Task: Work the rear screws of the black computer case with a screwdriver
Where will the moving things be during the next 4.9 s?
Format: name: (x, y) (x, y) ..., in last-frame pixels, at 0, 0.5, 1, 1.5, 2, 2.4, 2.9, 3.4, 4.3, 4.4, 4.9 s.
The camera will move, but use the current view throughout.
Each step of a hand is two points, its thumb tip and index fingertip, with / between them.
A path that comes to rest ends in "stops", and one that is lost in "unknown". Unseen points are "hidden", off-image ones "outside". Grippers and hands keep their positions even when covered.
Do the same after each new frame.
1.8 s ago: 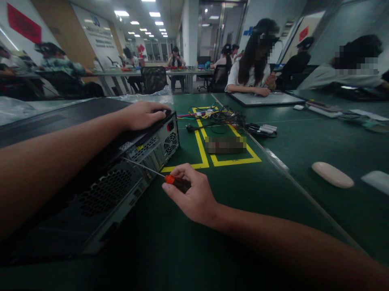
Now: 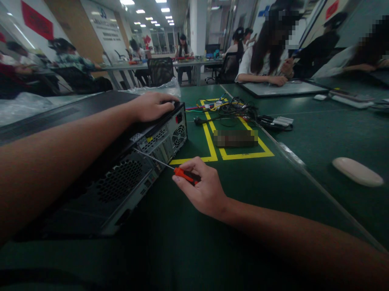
left hand: (174, 106)/(179, 102) (175, 107)/(179, 103) (175, 107)/(179, 102) (174, 106)/(179, 103) (174, 100)/(171, 99) stops
right hand: (172, 176)/(178, 174) (169, 178)/(175, 174) (170, 176)/(175, 173) (172, 174)/(181, 171) (173, 175)/(179, 168) (173, 168)/(177, 166) stops

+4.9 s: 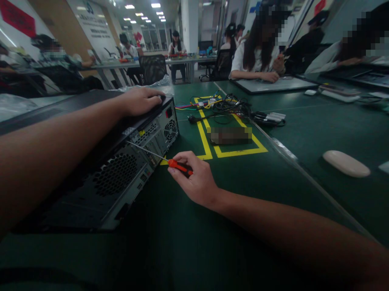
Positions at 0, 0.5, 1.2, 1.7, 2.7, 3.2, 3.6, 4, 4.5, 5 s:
left hand: (163, 96)/(164, 95) (166, 102)/(170, 96) (170, 102)/(174, 100) (170, 102)/(173, 99) (170, 104)/(174, 99) (170, 102)/(173, 99) (171, 98)/(171, 101) (170, 97)/(170, 101) (168, 104)/(174, 99) (168, 103)/(173, 99)

